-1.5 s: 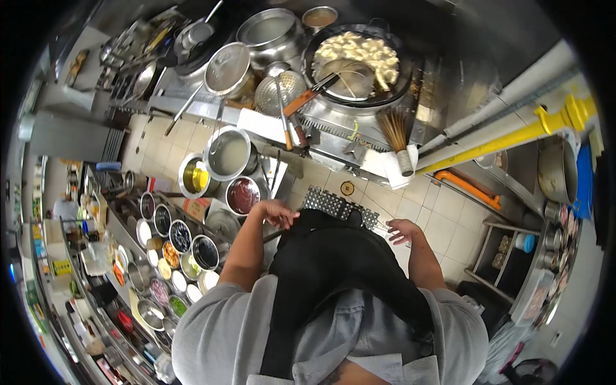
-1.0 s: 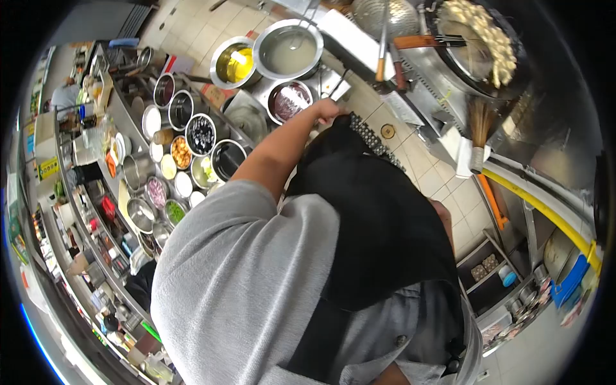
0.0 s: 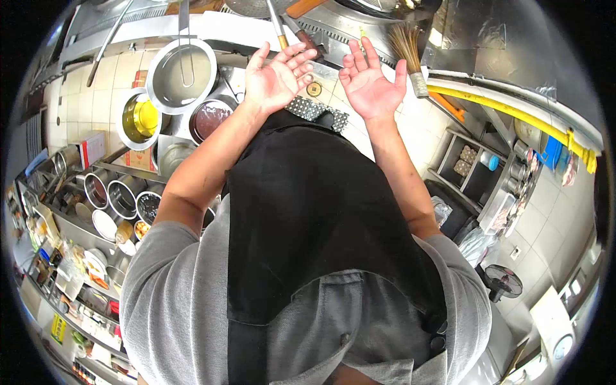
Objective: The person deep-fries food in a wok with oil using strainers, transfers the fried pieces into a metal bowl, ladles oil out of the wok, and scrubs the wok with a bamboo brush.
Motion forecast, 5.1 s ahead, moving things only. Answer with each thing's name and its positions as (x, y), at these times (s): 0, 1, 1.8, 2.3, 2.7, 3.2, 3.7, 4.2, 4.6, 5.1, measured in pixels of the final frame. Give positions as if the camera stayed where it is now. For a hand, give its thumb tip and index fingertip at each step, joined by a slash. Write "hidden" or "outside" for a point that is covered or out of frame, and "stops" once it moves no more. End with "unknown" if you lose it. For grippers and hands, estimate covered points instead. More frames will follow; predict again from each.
fine mesh strainer with metal handle: (184, 19) (184, 19) (184, 19) (184, 19) (184, 19) (184, 19) hidden outside outside outside
left hand: (266, 44)/(304, 47) (329, 20)/(390, 30) (395, 94)/(409, 57) (369, 82)/(361, 80) (399, 95)/(410, 96) (329, 115)/(331, 109) (280, 89)/(279, 80) (324, 33)/(317, 30) (337, 64)/(327, 57) (349, 69)/(337, 62)
right hand: (406, 62)/(365, 41) (460, 86)/(437, 53) (419, 101)/(450, 61) (424, 89)/(416, 98) (380, 124)/(386, 90) (284, 35)/(269, 48) outside (440, 29)/(437, 27) (452, 34)/(446, 29) (455, 14)/(447, 9)

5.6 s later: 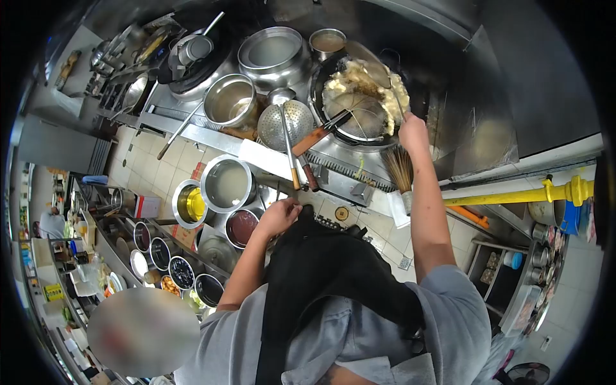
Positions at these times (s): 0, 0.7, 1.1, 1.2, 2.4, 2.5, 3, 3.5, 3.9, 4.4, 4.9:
fine mesh strainer with metal handle: (369, 65) (363, 67) (349, 69) (347, 72) (452, 91) (451, 79) (394, 68) (405, 63) (403, 71) (397, 74) (415, 80)
left hand: (301, 209)/(297, 207) (304, 155)/(311, 135) (313, 159)/(317, 141) (319, 162)/(321, 147) (310, 170)/(306, 156) (311, 160)/(307, 143) (308, 147)/(313, 129) (306, 153)/(307, 146) (303, 166)/(296, 178) (303, 177)/(304, 169) (314, 171)/(316, 164)
right hand: (400, 120)/(401, 121) (343, 124)/(347, 124) (335, 123)/(337, 123) (329, 125)/(329, 124) (432, 158)/(433, 156) (431, 159)/(431, 157) (424, 138)/(423, 133) (419, 138)/(421, 133) (420, 140)/(421, 135) (416, 131)/(414, 131) (429, 148)/(427, 146)

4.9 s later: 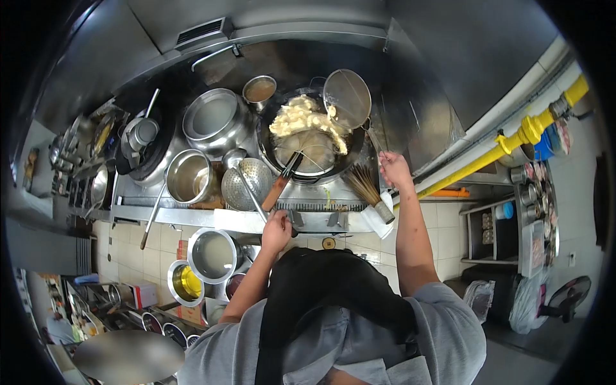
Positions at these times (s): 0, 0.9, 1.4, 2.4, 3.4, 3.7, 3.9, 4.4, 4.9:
fine mesh strainer with metal handle: (347, 99) (375, 90) (338, 89) (329, 118) (313, 108) (310, 111) (313, 94) (299, 113) (289, 122)
batch of pale golden fried pieces: (306, 117) (306, 117) (306, 117) (297, 121) (306, 121) (307, 123) (307, 119) (298, 125) (288, 128)
left hand: (287, 220)/(286, 213) (274, 205)/(269, 197) (275, 207)/(273, 190) (282, 219)/(275, 207) (303, 255)/(300, 248) (295, 243)/(294, 253) (277, 229)/(275, 237) (272, 205)/(269, 189) (279, 209)/(276, 188)
right hand: (381, 158)/(379, 156) (392, 161)/(391, 158) (372, 146)/(371, 143) (373, 169)/(372, 167) (362, 146)/(358, 140) (365, 143)/(361, 138) (361, 143)/(357, 138) (349, 149)/(346, 145) (345, 159)/(344, 152)

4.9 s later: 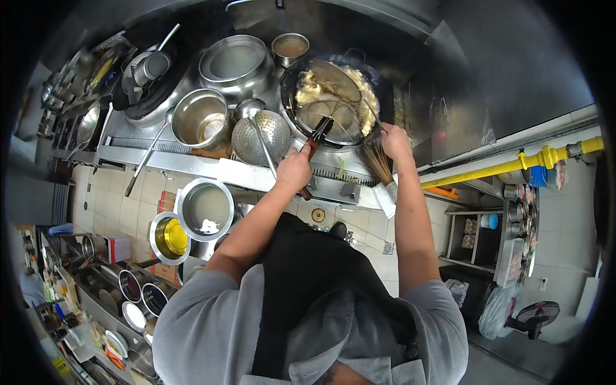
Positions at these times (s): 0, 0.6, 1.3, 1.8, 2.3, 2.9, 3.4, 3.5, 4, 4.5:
fine mesh strainer with metal handle: (336, 82) (347, 65) (369, 79) (375, 77) (358, 65) (338, 73) (337, 67) (327, 67) (339, 75) (337, 65)
left hand: (306, 168)/(306, 145) (301, 173)/(296, 152) (286, 191)/(286, 188) (302, 182)/(302, 175) (296, 166)/(293, 156) (292, 172)/(286, 176) (289, 178)/(279, 190) (288, 181)/(280, 191) (294, 185)/(285, 194) (296, 186)/(286, 195)
right hand: (384, 132)/(383, 125) (385, 130)/(382, 122) (393, 140)/(394, 136) (393, 144)/(394, 138) (386, 126)/(384, 122) (380, 125)/(376, 121) (388, 126)/(385, 118) (391, 128)/(385, 119) (399, 129)/(394, 123) (388, 114)/(387, 117)

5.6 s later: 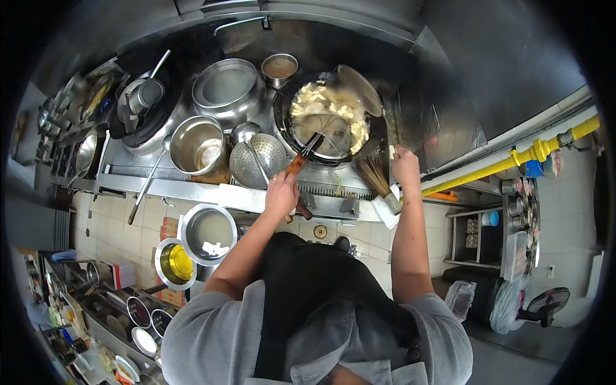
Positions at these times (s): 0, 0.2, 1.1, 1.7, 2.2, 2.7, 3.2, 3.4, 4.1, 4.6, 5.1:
fine mesh strainer with metal handle: (360, 90) (368, 100) (366, 90) (343, 97) (370, 82) (383, 105) (348, 90) (342, 103) (322, 104) (338, 96) (384, 110)
wire spider strainer with wooden handle: (322, 134) (321, 134) (324, 138) (326, 138) (336, 141) (343, 145) (336, 144) stops
batch of pale golden fried pieces: (329, 101) (329, 101) (330, 103) (327, 107) (351, 108) (345, 110) (330, 111) (328, 111) (333, 108) (344, 108) (345, 106)
left hand: (296, 187)/(295, 178) (296, 178)/(293, 165) (304, 179)/(300, 162) (306, 181)/(301, 161) (310, 183)/(308, 164) (319, 183)/(316, 168) (310, 182)/(310, 168) (307, 183)/(307, 169) (304, 182)/(305, 165) (308, 183)/(308, 164) (311, 180)/(311, 164)
right hand: (397, 155)/(395, 149) (400, 173)/(399, 166) (381, 158)/(382, 151) (377, 146)/(374, 140) (406, 146)/(403, 142) (389, 155)/(385, 153) (381, 151)/(379, 147) (379, 152)/(377, 148) (374, 145)/(369, 139) (388, 146)/(383, 141) (393, 162)/(391, 168)

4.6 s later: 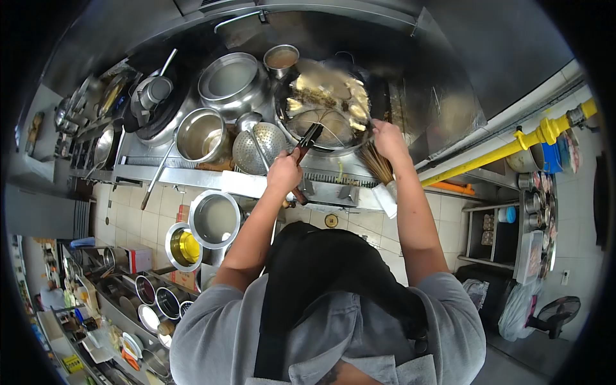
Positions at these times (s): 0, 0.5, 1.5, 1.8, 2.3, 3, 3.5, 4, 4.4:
fine mesh strainer with metal handle: (323, 81) (374, 92) (357, 89) (368, 86) (376, 65) (384, 73) (354, 84) (326, 93) (325, 101)
wire spider strainer with wooden handle: (321, 126) (320, 127) (321, 126) (323, 124) (294, 73) (306, 78) (263, 93) (263, 96) (268, 94)
batch of pale golden fried pieces: (329, 92) (330, 90) (352, 86) (365, 84) (372, 62) (309, 74) (266, 86) (265, 91) (271, 88)
left hand: (296, 168)/(297, 149) (298, 164)/(299, 149) (286, 162)/(288, 146) (284, 160)/(282, 143) (272, 129)/(274, 124) (288, 124)/(294, 121) (246, 153)/(253, 146) (246, 158)/(253, 149) (252, 156)/(258, 149)
right hand: (378, 129)/(373, 124) (386, 146)/(384, 152) (386, 142)/(384, 140) (393, 142)/(392, 141) (397, 125)/(395, 126) (398, 139)/(397, 133) (367, 129)/(364, 130) (348, 137)/(349, 141) (346, 154)/(345, 157)

